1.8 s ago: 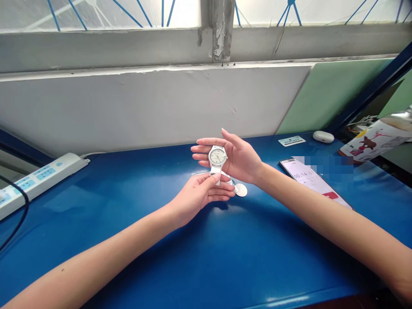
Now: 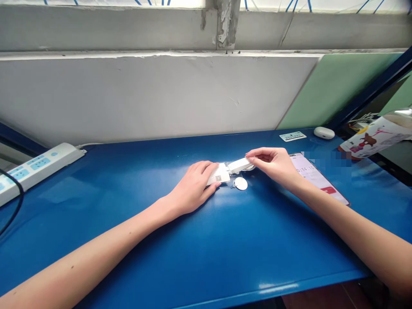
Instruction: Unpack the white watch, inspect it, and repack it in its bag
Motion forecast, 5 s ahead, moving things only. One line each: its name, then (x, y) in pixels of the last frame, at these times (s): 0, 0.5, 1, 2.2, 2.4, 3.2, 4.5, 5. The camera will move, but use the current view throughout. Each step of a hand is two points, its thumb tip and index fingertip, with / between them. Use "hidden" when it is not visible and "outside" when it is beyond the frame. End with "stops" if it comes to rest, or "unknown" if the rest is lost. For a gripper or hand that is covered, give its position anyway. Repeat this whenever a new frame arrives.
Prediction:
white wristwatch: (241, 165) (235, 173) hidden hidden hidden hidden hidden hidden
right hand: (247, 159)/(246, 158) (240, 171)/(236, 172) (241, 181)/(228, 176) (238, 190)/(228, 178) (242, 173)/(236, 166) (236, 186)/(226, 176) (237, 184)/(223, 173) (235, 187)/(221, 175)

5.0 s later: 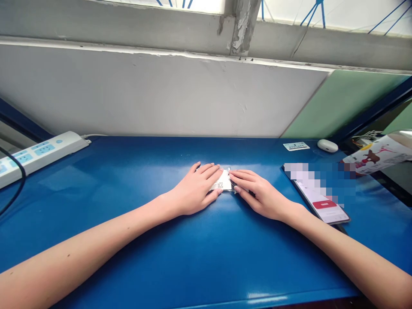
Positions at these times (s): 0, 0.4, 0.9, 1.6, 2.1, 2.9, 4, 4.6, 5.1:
clear plastic bag with white card: (221, 180) (221, 180) (221, 180) (222, 179) (222, 178) (226, 182) (226, 196) (226, 187) (230, 187)
left hand: (222, 191)/(225, 172) (221, 191)/(224, 172) (221, 190)/(224, 172) (222, 193)/(224, 172) (222, 192)/(223, 169) (221, 191)/(229, 170) (225, 208)/(229, 175) (226, 197)/(218, 168) (225, 209)/(220, 168)
right hand: (237, 191)/(224, 178) (238, 190)/(224, 178) (235, 198)/(225, 176) (232, 191)/(225, 183) (231, 189)/(231, 172) (241, 182)/(233, 166) (241, 181)/(234, 173) (235, 212)/(231, 169) (240, 211)/(234, 167)

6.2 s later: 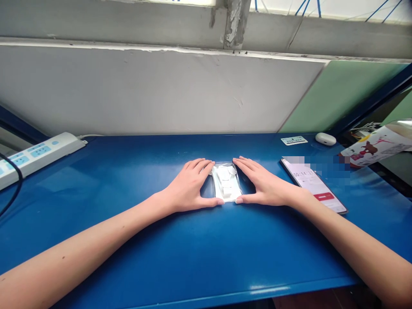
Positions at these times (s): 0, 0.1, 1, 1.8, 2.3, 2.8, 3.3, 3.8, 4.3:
right hand: (237, 204)/(231, 161) (237, 204)/(232, 162) (240, 176)/(238, 170) (239, 188)/(231, 167) (237, 190)/(231, 166) (237, 192)/(232, 167) (237, 193)/(233, 166) (236, 192)/(233, 167) (240, 191)/(231, 168)

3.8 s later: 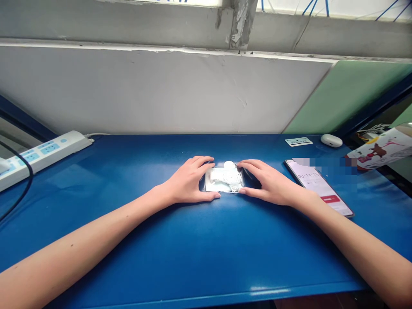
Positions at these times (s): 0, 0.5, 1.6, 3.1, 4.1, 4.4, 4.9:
left hand: (218, 198)/(217, 167) (219, 188)/(218, 168) (220, 195)/(221, 169) stops
right hand: (240, 192)/(236, 167) (244, 191)/(234, 168) (246, 175)/(237, 167) (244, 194)/(238, 166) (236, 197)/(232, 169) (234, 188)/(229, 170) (242, 179)/(228, 165)

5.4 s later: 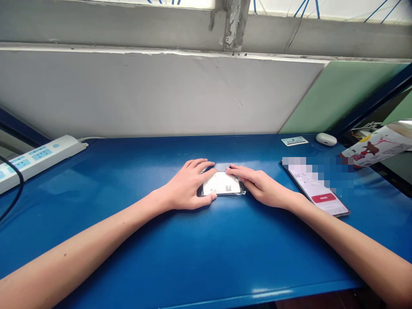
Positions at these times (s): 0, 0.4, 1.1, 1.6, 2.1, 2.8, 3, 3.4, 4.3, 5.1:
white wristwatch: hidden hidden hidden hidden hidden (236, 177) (238, 176) (238, 177) (240, 177) (260, 145)
left hand: (215, 197)/(220, 173) (210, 193)/(217, 171) (216, 190)/(218, 170) (217, 193)/(220, 171) (216, 194)/(220, 170) (215, 188)/(219, 167) (215, 188)/(217, 168) stops
right hand: (243, 180)/(225, 172) (241, 178)/(235, 179) (237, 185)/(230, 176) (235, 190)/(230, 181) (237, 186)/(233, 182) (241, 181)/(233, 174) (244, 180)/(236, 174) (238, 186)/(233, 173) (238, 185)/(231, 174) (269, 147)/(260, 142)

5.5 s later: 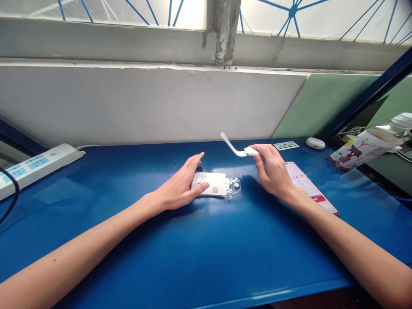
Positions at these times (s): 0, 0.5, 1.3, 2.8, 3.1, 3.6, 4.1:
white wristwatch: (248, 151) (229, 172) (218, 160) (218, 158) (219, 156) (235, 140) (214, 163)
clear plastic bag with white card: (214, 185) (199, 179) stops
left hand: (207, 184)/(206, 154) (219, 190)/(224, 179) (230, 184)/(242, 198) (227, 180)/(236, 199) (226, 177)/(237, 197) (227, 180)/(238, 188) (229, 178)/(226, 183)
right hand: (256, 157)/(248, 149) (235, 176)/(232, 164) (218, 141)/(209, 164) (220, 145)/(198, 157) (222, 143)/(202, 148) (244, 127)/(222, 128) (214, 156)/(199, 160)

